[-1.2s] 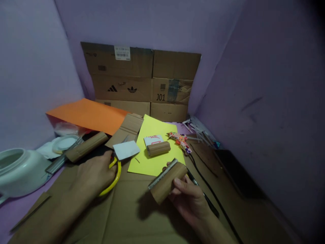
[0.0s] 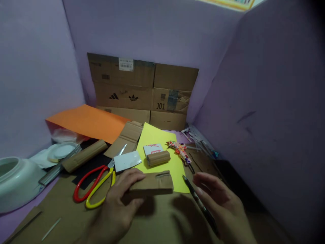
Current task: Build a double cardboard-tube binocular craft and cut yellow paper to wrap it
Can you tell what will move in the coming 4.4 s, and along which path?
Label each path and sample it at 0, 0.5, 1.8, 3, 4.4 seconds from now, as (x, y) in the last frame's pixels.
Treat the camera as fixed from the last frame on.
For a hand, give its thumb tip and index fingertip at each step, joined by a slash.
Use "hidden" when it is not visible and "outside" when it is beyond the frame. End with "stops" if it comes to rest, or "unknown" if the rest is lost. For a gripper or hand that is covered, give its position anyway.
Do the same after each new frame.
long cardboard tube: (151, 184) (156, 192) (146, 182) (142, 188) (143, 187)
floral hot glue gun: (179, 150) (179, 150) (194, 144) (173, 190) (176, 187)
left hand: (139, 194)/(143, 178) (138, 201)/(148, 188) (145, 191)/(142, 177) (147, 193)/(145, 185) (143, 193)/(142, 180)
right hand: (194, 187)/(194, 176) (192, 196)/(192, 190) (184, 157)/(183, 156) (175, 207)/(167, 197) (177, 201)/(170, 198)

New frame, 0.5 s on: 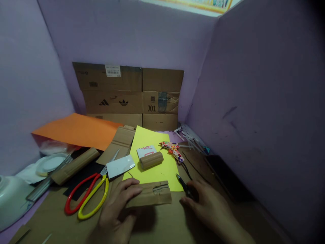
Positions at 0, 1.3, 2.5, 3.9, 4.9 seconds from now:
long cardboard tube: (148, 195) (139, 186) (134, 192) (135, 191) (135, 189)
floral hot glue gun: (173, 150) (183, 143) (165, 190) (168, 187) (174, 182)
left hand: (131, 206)/(140, 192) (137, 195)/(135, 182) (140, 196)/(137, 189) (135, 197)/(134, 184) (135, 196)/(128, 182)
right hand: (186, 194)/(186, 188) (175, 157)/(175, 156) (167, 207)/(160, 198) (168, 201)/(163, 199) (176, 196)/(172, 196)

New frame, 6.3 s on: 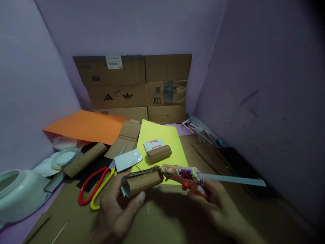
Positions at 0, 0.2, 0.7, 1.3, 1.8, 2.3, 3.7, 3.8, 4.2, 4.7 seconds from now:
long cardboard tube: (143, 182) (142, 182) (141, 178) (141, 179) (148, 189) (160, 198) (163, 208) (162, 206) (161, 207) (144, 184)
floral hot glue gun: (185, 176) (184, 177) (185, 170) (191, 172) (195, 177) stops
left hand: (141, 188)/(134, 173) (141, 188)/(134, 172) (140, 182)/(137, 169) (136, 181)/(135, 178) (136, 194)/(140, 186) (151, 209)/(147, 184) (150, 222)/(148, 204) (147, 217)/(146, 201) (148, 216)/(148, 203) (135, 194)/(133, 179)
right hand: (188, 191)/(185, 194) (187, 191)/(180, 188) (189, 185)/(184, 178) (200, 180)/(193, 174) (179, 212)/(178, 162) (167, 218)/(168, 190) (166, 227)/(165, 205) (168, 225)/(169, 197) (180, 181)/(165, 184) (203, 177)/(205, 175)

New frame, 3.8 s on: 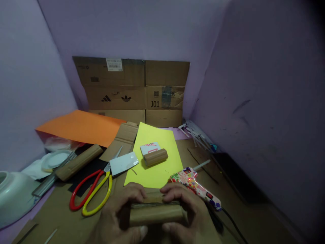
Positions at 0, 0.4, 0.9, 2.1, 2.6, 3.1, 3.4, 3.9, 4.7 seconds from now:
long cardboard tube: (157, 211) (157, 212) (140, 188) (137, 187) (137, 187) (138, 187) (139, 187) (140, 190) (142, 189)
floral hot glue gun: (190, 182) (190, 182) (189, 181) (169, 194) (168, 196) (167, 197) (167, 197) (170, 194) (180, 188)
left hand: (142, 223)/(142, 206) (143, 222)/(144, 208) (131, 198)/(129, 183) (126, 202)/(134, 183) (127, 204)/(137, 185) (127, 203)/(138, 185) (126, 207)/(138, 187) (130, 204)/(137, 185) (134, 199)/(138, 187)
right hand: (163, 231)/(165, 202) (176, 186)/(161, 189) (199, 182)/(200, 180) (168, 213)/(161, 179) unknown

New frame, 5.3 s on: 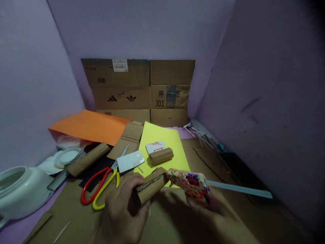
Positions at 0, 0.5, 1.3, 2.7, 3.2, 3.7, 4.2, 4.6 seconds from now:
long cardboard tube: (150, 187) (150, 187) (151, 186) (163, 198) (166, 202) (170, 210) stops
floral hot glue gun: (191, 182) (195, 182) (198, 179) (186, 148) stops
left hand: (143, 194)/(145, 182) (142, 194)/(143, 181) (143, 195)/(142, 182) (154, 211)/(149, 190) (157, 215)/(152, 197) (157, 223)/(154, 205) (157, 222)/(156, 207) (158, 221)/(156, 208)
right hand: (186, 196)/(179, 181) (190, 196)/(183, 181) (193, 193)/(188, 181) (177, 223)/(176, 190) (182, 214)/(184, 200) (183, 225)/(177, 206) (183, 222)/(177, 210) (183, 223)/(177, 211)

